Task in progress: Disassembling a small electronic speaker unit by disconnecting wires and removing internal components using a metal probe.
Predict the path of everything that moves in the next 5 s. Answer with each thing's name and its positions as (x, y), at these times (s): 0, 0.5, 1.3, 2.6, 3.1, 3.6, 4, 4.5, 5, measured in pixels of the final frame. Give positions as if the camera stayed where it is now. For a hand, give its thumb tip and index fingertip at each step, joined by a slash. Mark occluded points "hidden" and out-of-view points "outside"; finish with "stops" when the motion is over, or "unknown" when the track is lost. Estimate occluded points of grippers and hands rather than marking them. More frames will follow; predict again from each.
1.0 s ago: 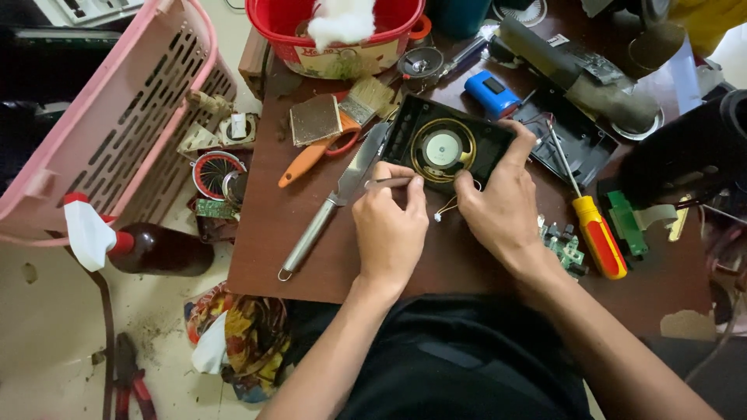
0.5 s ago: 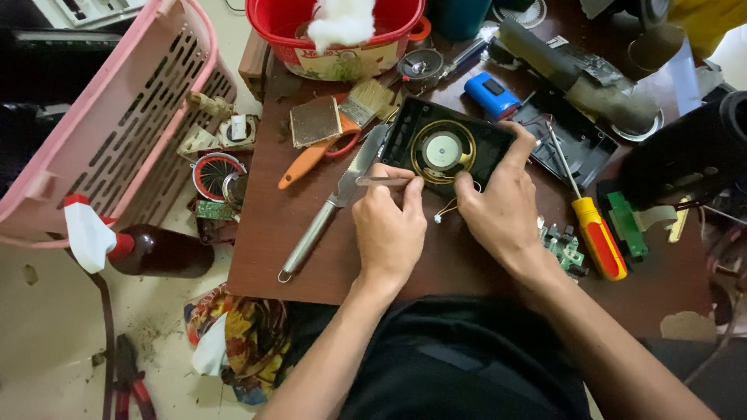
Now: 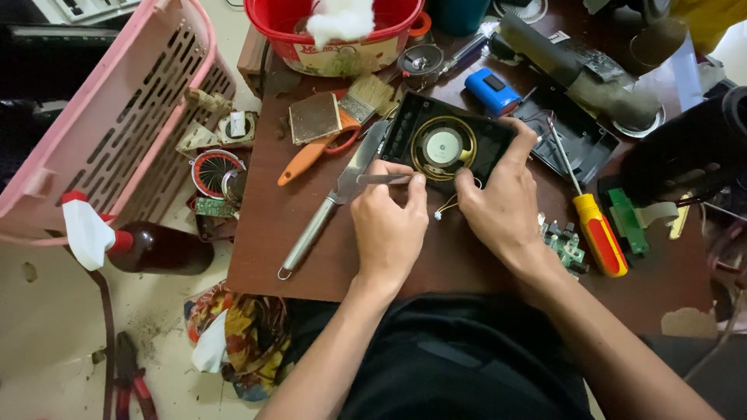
small green circuit board: (565, 247) (565, 247) (565, 247) (565, 247) (529, 287) (524, 296) stops
left hand: (418, 178)/(414, 176) (421, 176)/(420, 179) (412, 169)/(415, 170) (413, 168)/(417, 169) (409, 164)/(407, 166) (412, 168)/(408, 171) (410, 163)/(406, 166) stops
right hand: (465, 174)/(504, 122) (470, 169)/(506, 123) (470, 168)/(504, 125) (466, 157)/(499, 133) (454, 147)/(517, 137) (432, 177)/(473, 114) (428, 173)/(460, 123) stops

